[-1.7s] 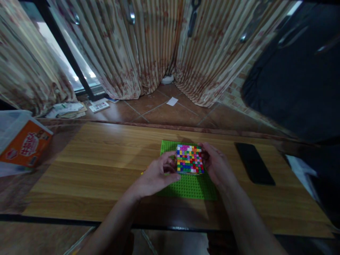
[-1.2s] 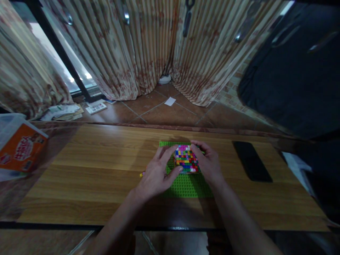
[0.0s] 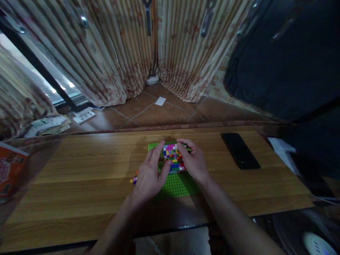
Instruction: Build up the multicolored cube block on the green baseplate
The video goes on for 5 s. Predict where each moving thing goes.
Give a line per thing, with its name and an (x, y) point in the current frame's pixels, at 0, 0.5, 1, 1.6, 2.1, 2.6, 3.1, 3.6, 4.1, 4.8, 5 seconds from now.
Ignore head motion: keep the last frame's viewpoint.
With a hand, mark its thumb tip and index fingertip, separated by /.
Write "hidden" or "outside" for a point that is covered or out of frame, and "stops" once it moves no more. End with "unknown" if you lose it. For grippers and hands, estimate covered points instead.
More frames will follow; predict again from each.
left hand: (168, 162)/(165, 143) (168, 162)/(165, 145) (167, 162)/(165, 145) (135, 162)/(139, 160) (143, 174)/(146, 174) (145, 161)/(151, 161) (159, 156)/(160, 154) (162, 155)/(163, 154) (164, 154)/(164, 155) (162, 151)/(163, 152) (164, 151)/(162, 150)
right hand: (178, 144)/(175, 141) (183, 141)/(177, 142) (184, 141)/(178, 143) (196, 138)/(188, 142) (188, 140)/(184, 143) stops

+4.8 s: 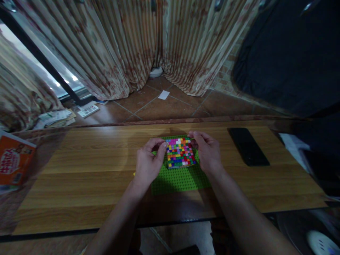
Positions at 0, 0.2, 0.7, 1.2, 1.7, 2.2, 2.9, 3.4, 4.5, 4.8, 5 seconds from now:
left hand: (166, 145)/(166, 145) (167, 144)/(165, 143) (169, 144)/(167, 140) (170, 144)/(169, 140) (170, 144)/(169, 141) (170, 144)/(170, 142) (144, 135)/(148, 136) (138, 138)/(140, 135) (142, 138)/(144, 137) (144, 139)/(145, 137) (146, 139)/(147, 138)
right hand: (194, 132)/(189, 135) (193, 131)/(190, 134) (188, 135)/(184, 137) (188, 135)/(182, 137) (188, 135)/(182, 137) (187, 135)/(183, 138) (197, 141)/(190, 140) (146, 180)/(142, 178) (145, 180)/(142, 181) (141, 184)/(135, 185) (149, 177)/(141, 177)

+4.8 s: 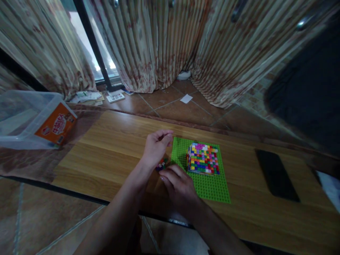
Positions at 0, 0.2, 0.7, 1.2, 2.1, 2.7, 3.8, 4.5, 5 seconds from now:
small white brick: hidden (172, 170) (201, 151) (196, 148) (198, 147) hidden hidden hidden hidden
left hand: (174, 135)/(175, 134) (177, 136)/(176, 135) (181, 141)/(182, 139) (186, 146)/(187, 145) (190, 152)/(194, 145) (192, 153)/(195, 146) (163, 133)/(164, 130) (171, 139)/(171, 137) (180, 145)/(181, 144)
right hand: (163, 176)/(156, 175) (176, 172)/(168, 169) (204, 151)/(199, 151) (198, 149)/(196, 147) (201, 146)/(199, 144) (198, 146)/(197, 144) (165, 167)/(158, 164) (216, 152)/(213, 151) (203, 151)/(196, 144)

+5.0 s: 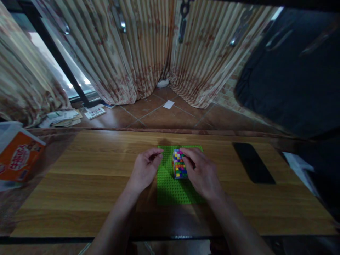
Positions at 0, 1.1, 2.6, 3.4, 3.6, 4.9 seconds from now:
small dark green brick: (149, 174) (149, 174) (149, 174) (152, 173) (152, 176) (183, 155)
left hand: (163, 155)/(165, 153) (161, 156)/(165, 153) (149, 150)/(152, 146) (146, 153)/(152, 150) (147, 154)/(152, 150) (153, 154)/(156, 152)
right hand: (185, 157)/(177, 151) (188, 151)/(187, 145) (166, 177)/(157, 176) (154, 175)/(149, 174) (153, 179)/(149, 179) (185, 156)/(182, 154)

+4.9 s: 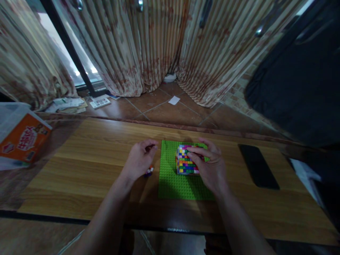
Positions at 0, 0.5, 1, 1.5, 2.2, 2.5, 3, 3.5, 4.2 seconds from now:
left hand: (157, 147)/(160, 146) (156, 147)/(160, 147) (157, 147)/(161, 147) (157, 148)/(161, 147) (155, 147)/(159, 146) (154, 147)/(158, 145) (148, 146)/(155, 143) stops
right hand: (190, 153)/(187, 150) (187, 154)/(188, 148) (190, 148)/(188, 144) (188, 148)/(188, 145) (200, 143)/(196, 142) (176, 169)/(169, 165) (155, 173)/(148, 167) (152, 172)/(147, 171) (153, 178)/(145, 175)

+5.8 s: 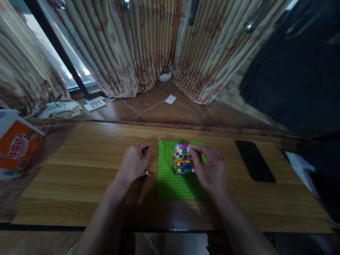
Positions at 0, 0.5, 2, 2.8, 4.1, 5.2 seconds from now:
small orange brick: (150, 174) (150, 174) (150, 174) (150, 176) (169, 173) (190, 151)
right hand: (192, 151)/(188, 150) (192, 146)/(193, 141) (189, 144)/(188, 144) (152, 181)/(147, 176) (171, 175)/(163, 173) (191, 151)/(192, 149)

